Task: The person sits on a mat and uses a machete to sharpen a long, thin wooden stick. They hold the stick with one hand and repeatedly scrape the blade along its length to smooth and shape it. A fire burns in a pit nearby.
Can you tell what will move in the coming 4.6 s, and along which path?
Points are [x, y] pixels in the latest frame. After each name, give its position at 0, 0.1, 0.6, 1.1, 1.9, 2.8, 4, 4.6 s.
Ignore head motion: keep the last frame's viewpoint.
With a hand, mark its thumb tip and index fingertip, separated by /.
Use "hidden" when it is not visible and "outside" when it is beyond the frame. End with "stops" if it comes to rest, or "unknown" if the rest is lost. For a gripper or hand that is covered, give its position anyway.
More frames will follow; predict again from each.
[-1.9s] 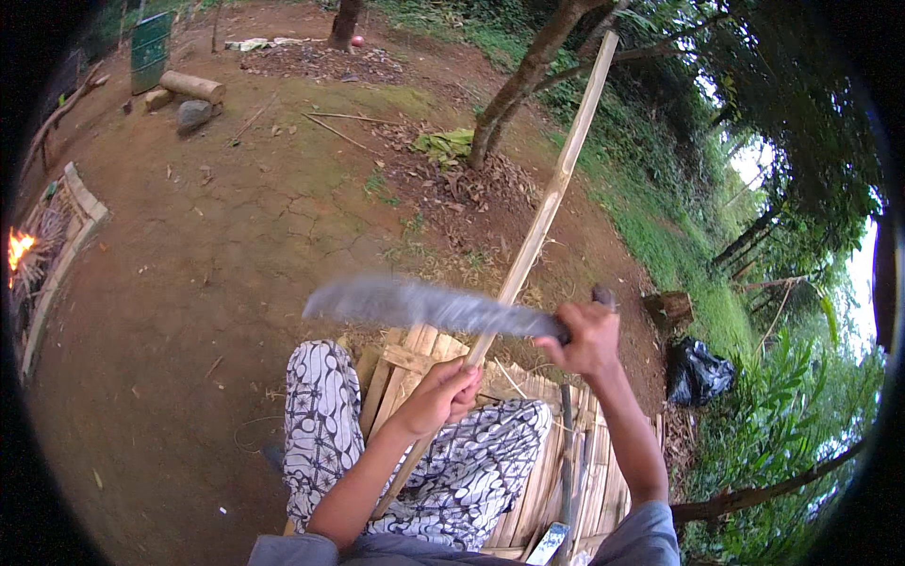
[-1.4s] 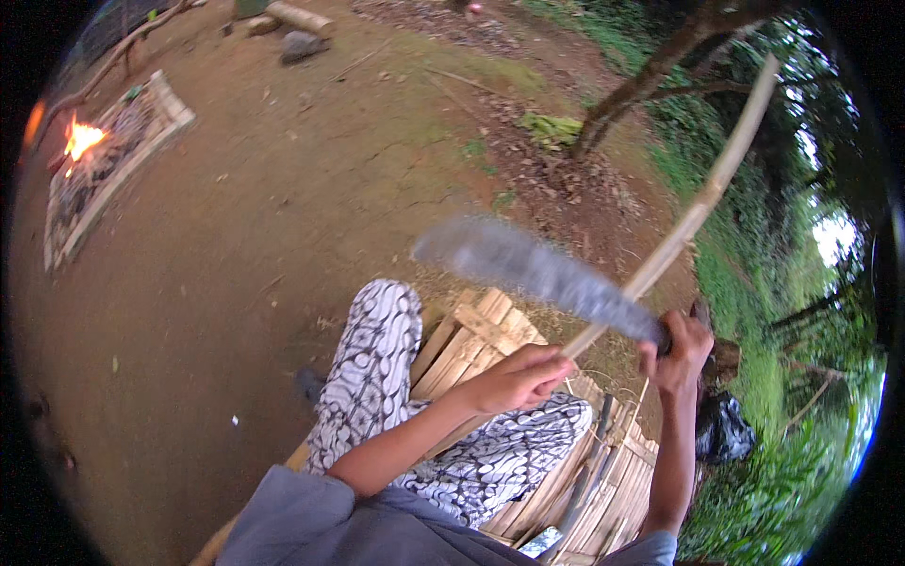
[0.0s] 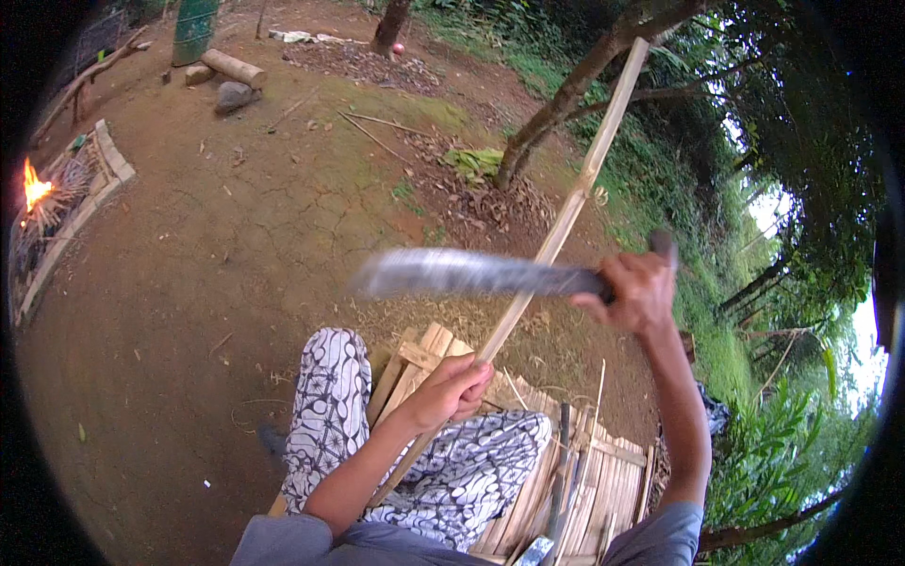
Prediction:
machete with wooden handle: [512, 276] [494, 337] [697, 167] [502, 264] [462, 347] [398, 392] [367, 414] [412, 346]
long flat bamboo stick: [529, 290] [540, 294] [496, 255] [345, 208] [412, 319] [408, 354] [419, 357] [416, 355]
left hand: [488, 368]/[473, 390] [491, 382]/[475, 403] [462, 330]/[460, 354] [344, 230]/[353, 281] [389, 372]/[377, 398] [368, 423]/[356, 428] [377, 415]/[383, 439] [381, 429]/[383, 463]
right hand: [577, 291]/[614, 284] [563, 306]/[595, 288] [696, 235]/[690, 249] [524, 325]/[522, 333] [473, 393]/[469, 394] [429, 417]/[438, 408] [413, 434]/[422, 420] [442, 403]/[443, 403]

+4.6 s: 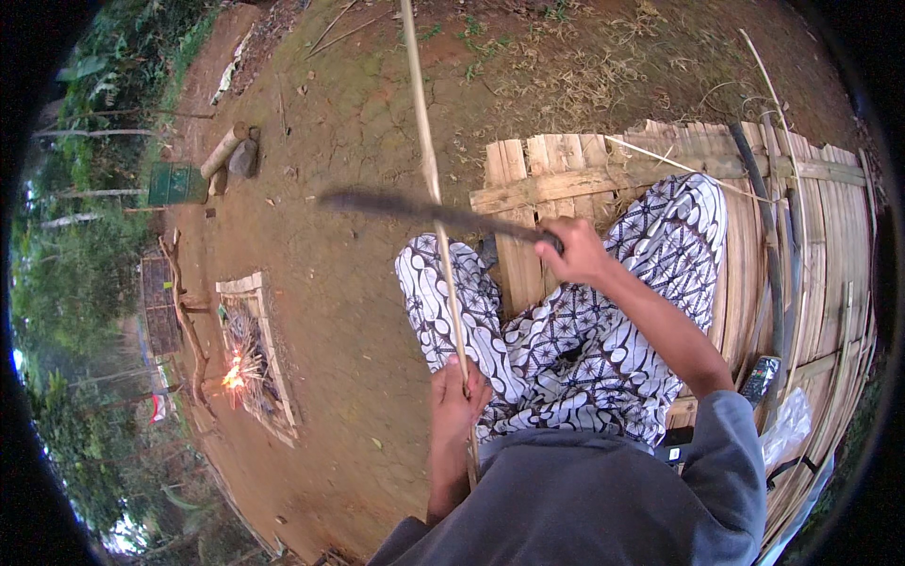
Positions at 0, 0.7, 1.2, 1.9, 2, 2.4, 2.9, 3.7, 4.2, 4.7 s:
machete with wooden handle: [450, 215] [451, 348] [457, 361] [445, 297] [462, 352] [453, 314] [469, 333] [460, 216] [462, 224] [448, 261]
long flat bamboo stick: [441, 238] [445, 244] [452, 246] [448, 245] [464, 246] [453, 243] [471, 244] [460, 262] [453, 266] [450, 282]
left hand: [448, 355]/[470, 388] [443, 345]/[462, 371] [459, 350]/[471, 376] [453, 348]/[468, 372] [461, 347]/[478, 371] [455, 343]/[470, 371] [470, 349]/[480, 376] [456, 360]/[468, 387] [454, 359]/[462, 384] [453, 362]/[460, 386]
right hand: [532, 249]/[545, 238] [520, 318]/[529, 284] [523, 320]/[532, 280] [524, 282]/[543, 254] [526, 306]/[542, 272] [530, 286]/[546, 257] [537, 288]/[553, 260] [534, 250]/[552, 239] [534, 251]/[557, 244] [526, 267]/[551, 260]

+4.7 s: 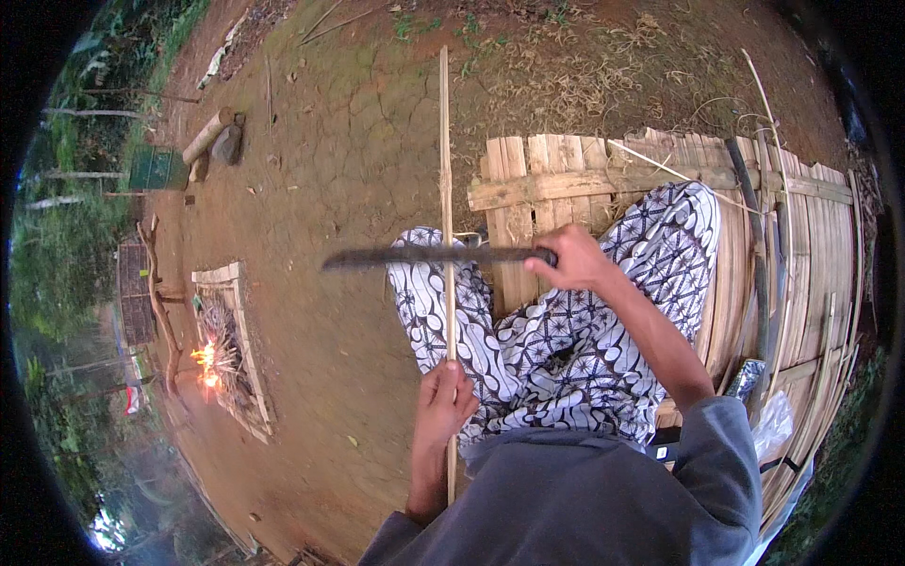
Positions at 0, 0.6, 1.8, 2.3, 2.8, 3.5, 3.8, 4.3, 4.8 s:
machete with wooden handle: [445, 255] [437, 338] [518, 247] [524, 249] [525, 203] [493, 227] [526, 149] [533, 121] [543, 107]
long flat bamboo stick: [450, 276] [449, 277] [479, 306] [477, 297] [490, 296] [497, 289] [494, 291] [509, 273] [516, 275]
left hand: [451, 359]/[458, 384] [447, 369]/[460, 399] [484, 384]/[497, 394] [487, 384]/[495, 392] [493, 395]/[507, 391] [500, 392]/[511, 399] [493, 395]/[501, 399] [511, 392]/[514, 405] [503, 395]/[508, 403]
right hand: [525, 265]/[548, 259] [514, 332]/[525, 301] [557, 271]/[576, 253] [558, 274]/[580, 259] [560, 243]/[589, 229] [562, 254]/[598, 231] [588, 191]/[618, 192] [588, 151]/[621, 156] [607, 127]/[641, 125]

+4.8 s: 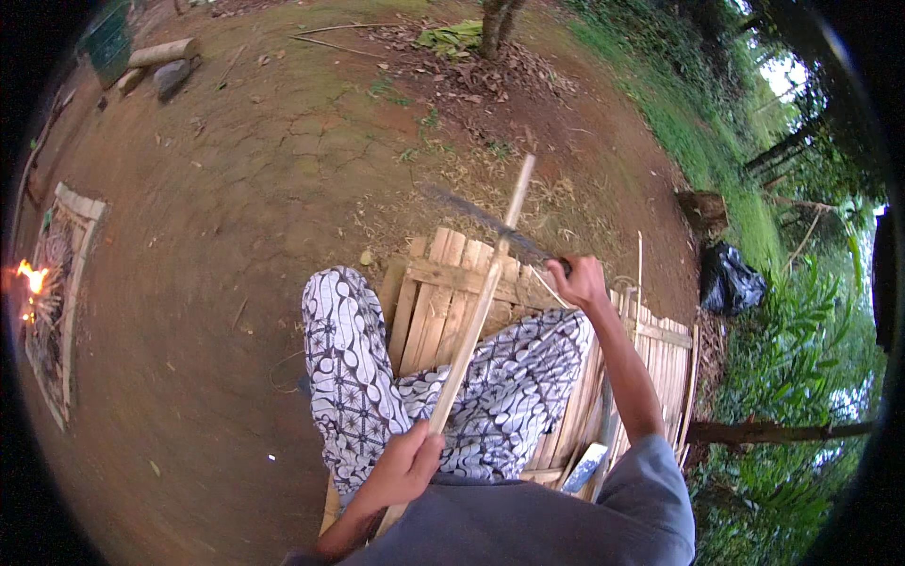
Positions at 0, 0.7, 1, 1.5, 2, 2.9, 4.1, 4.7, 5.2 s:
machete with wooden handle: [502, 231] [507, 210] [501, 207] [433, 314] [412, 378] [432, 357] [543, 185] [496, 216] [522, 222]
long flat bamboo stick: [470, 342] [476, 329] [470, 329] [484, 286] [480, 312] [484, 328] [436, 324] [455, 344] [464, 355]
left hand: [440, 440]/[437, 450] [432, 457]/[433, 465] [429, 459]/[431, 460] [444, 364]/[464, 384] [457, 386]/[460, 410] [460, 402]/[461, 420] [424, 381]/[434, 399] [435, 385]/[445, 407] [426, 406]/[437, 419]
right hand: [544, 263]/[561, 269] [554, 249]/[569, 248] [554, 257]/[569, 259] [515, 339]/[548, 326] [484, 377]/[516, 347] [506, 330]/[540, 317] [550, 264]/[540, 286] [466, 300]/[472, 313] [485, 300]/[490, 317]

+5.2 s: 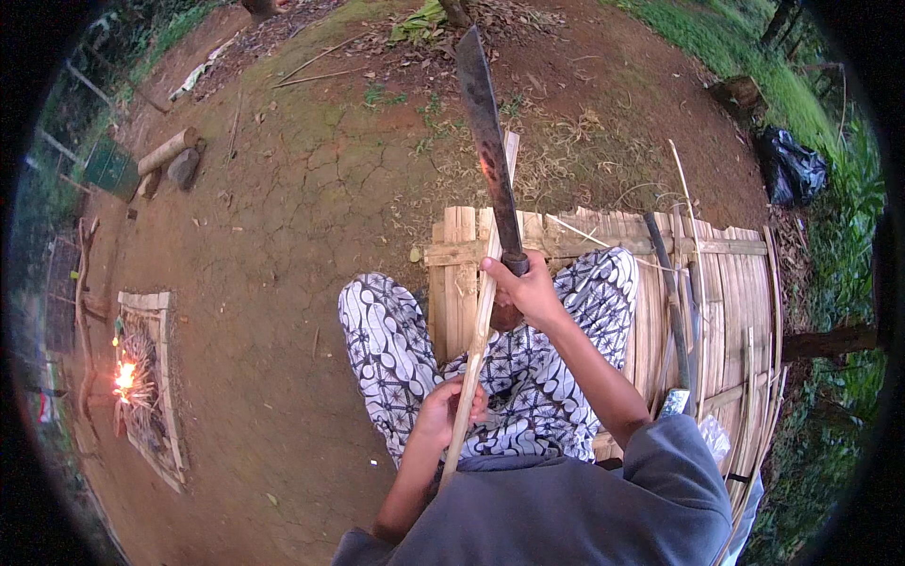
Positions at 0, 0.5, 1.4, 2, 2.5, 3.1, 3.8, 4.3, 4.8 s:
machete with wooden handle: [495, 170] [467, 204] [487, 196] [542, 155] [413, 337] [457, 235] [476, 206] [430, 308] [418, 267]
long flat bamboo stick: [482, 323] [463, 321] [473, 320] [438, 324] [442, 309] [417, 343] [416, 329] [398, 318] [415, 309]
left hand: [460, 380]/[475, 392] [446, 370]/[465, 389] [454, 369]/[472, 387] [431, 364]/[448, 387] [423, 367]/[436, 398] [411, 388]/[426, 416] [409, 387]/[422, 416] [397, 380]/[415, 402] [414, 377]/[427, 404]
right hand: [484, 262]/[497, 277] [474, 298]/[481, 307] [478, 283]/[485, 292] [524, 246]/[532, 255] [480, 328]/[500, 311] [510, 274]/[528, 270] [529, 251]/[541, 256] [500, 304]/[527, 285] [497, 286]/[527, 271]

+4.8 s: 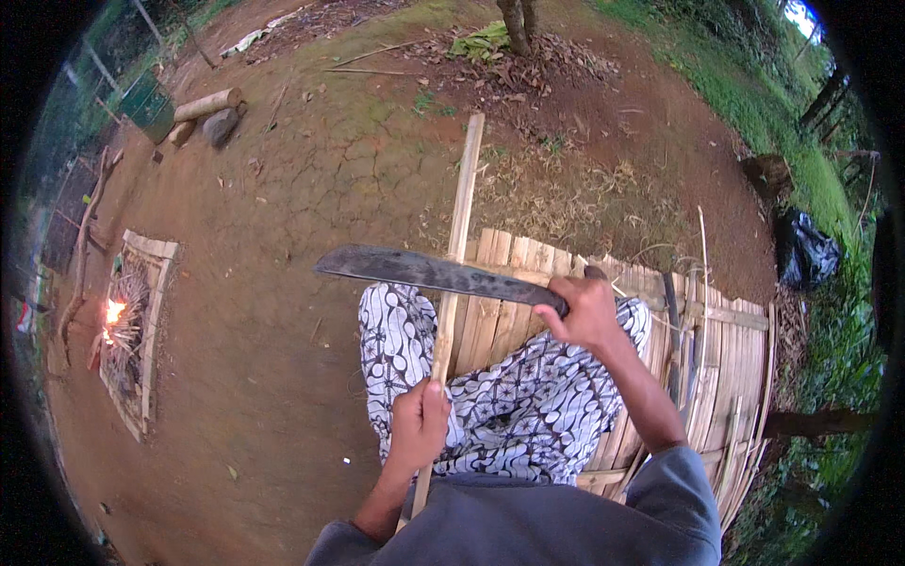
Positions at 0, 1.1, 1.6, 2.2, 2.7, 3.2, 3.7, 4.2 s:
machete with wooden handle: [457, 279] [448, 366] [569, 160] [451, 314] [583, 225] [575, 176] [610, 188] [602, 190]
long flat bamboo stick: [447, 318] [481, 322] [479, 305] [484, 307] [500, 347] [498, 335] [515, 361] [514, 367]
left hand: [433, 383]/[439, 412] [456, 403]/[459, 433] [446, 385]/[457, 422] [452, 374]/[462, 406] [459, 418]/[464, 444] [461, 403]/[465, 434] [466, 422]/[465, 452] [463, 426]/[461, 456]
right hand: [529, 312]/[557, 303] [527, 322]/[558, 297] [603, 215]/[601, 235] [524, 335]/[546, 321] [586, 235]/[590, 248] [593, 226]/[569, 250] [605, 214]/[576, 227] [609, 214]/[577, 238]

